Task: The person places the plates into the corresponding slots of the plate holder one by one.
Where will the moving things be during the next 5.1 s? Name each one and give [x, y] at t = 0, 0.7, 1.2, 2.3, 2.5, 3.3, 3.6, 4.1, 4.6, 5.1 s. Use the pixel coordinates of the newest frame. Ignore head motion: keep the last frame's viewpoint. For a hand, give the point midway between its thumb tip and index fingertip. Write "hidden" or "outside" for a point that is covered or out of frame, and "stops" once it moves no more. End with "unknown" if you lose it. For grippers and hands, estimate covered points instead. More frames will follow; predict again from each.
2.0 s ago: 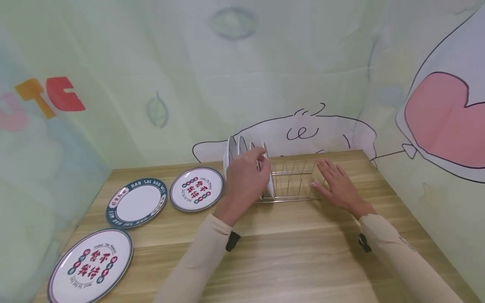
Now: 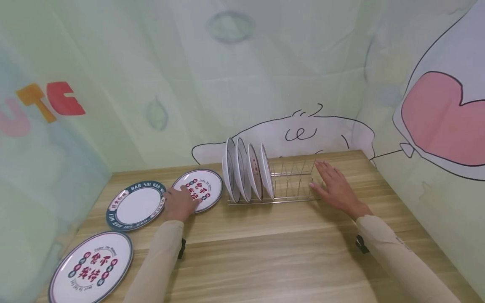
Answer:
white plate with red characters: [196, 191] [200, 192] [203, 192] [189, 203] [187, 211] [244, 250] [265, 243] [286, 221] [286, 203] [288, 193]
left hand: [182, 194] [184, 194] [181, 193] [160, 195] [159, 200] [221, 223] [246, 217] [272, 200] [275, 184] [274, 175]

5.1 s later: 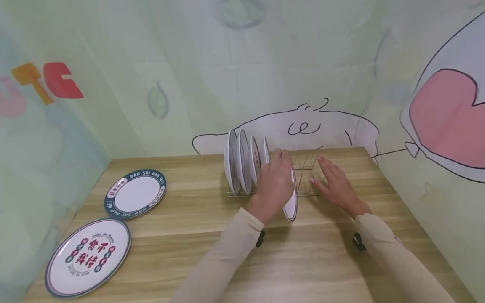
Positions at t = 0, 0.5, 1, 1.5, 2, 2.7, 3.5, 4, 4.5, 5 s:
white plate with red characters: [290, 189] [283, 191] [284, 183] [284, 176] hidden hidden hidden [280, 165] stops
left hand: [278, 169] [272, 169] [272, 162] [274, 153] [274, 149] [275, 148] [279, 152] [257, 148] [195, 169] [112, 209]

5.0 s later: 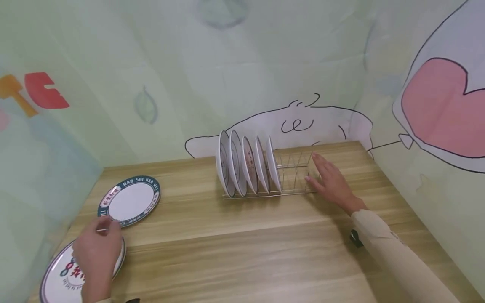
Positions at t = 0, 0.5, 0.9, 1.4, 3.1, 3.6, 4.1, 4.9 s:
white plate with red characters: [82, 268] [82, 268] [85, 265] [85, 265] hidden hidden hidden [198, 254]
left hand: [104, 218] [85, 256] [84, 260] [70, 271] unknown

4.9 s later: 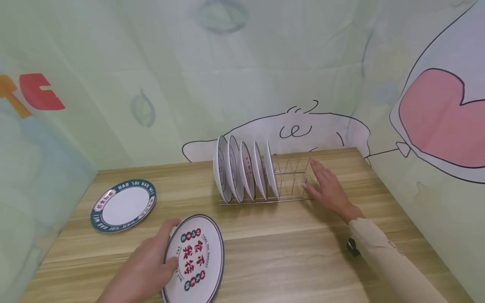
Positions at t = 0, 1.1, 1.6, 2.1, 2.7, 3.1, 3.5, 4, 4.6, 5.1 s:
white plate with red characters: [193, 262] [261, 247] [279, 241] [284, 224] [283, 205] [283, 198] [285, 194] hidden hidden hidden
left hand: [174, 237] [246, 220] [264, 218] [270, 205] [271, 188] [274, 184] [279, 176] [285, 168] [285, 158] [284, 156]

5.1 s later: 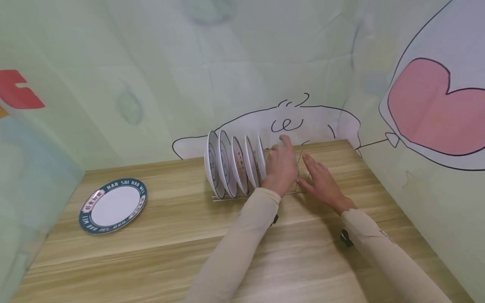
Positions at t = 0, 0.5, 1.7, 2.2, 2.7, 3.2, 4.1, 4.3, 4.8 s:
left hand: [276, 151] [273, 149] [273, 148] [274, 146] [255, 149] [218, 165] [157, 198] [132, 208] [99, 218]

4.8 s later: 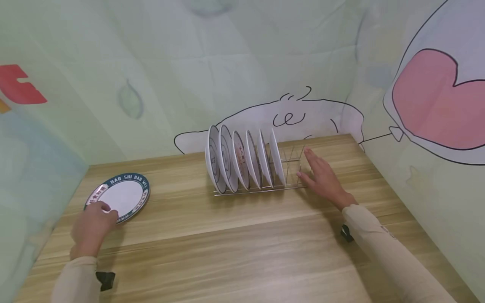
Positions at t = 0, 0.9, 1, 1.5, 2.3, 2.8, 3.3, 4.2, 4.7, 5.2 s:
white plate with teal lettered rim: [117, 199] [118, 200] [118, 199] [117, 200] [110, 199] [105, 199] [103, 201] [102, 200] [96, 208] [109, 222]
left hand: [103, 212] [96, 209] [95, 208] [93, 208] [83, 206] [74, 206] [70, 207] [65, 195] [62, 195] [76, 200]

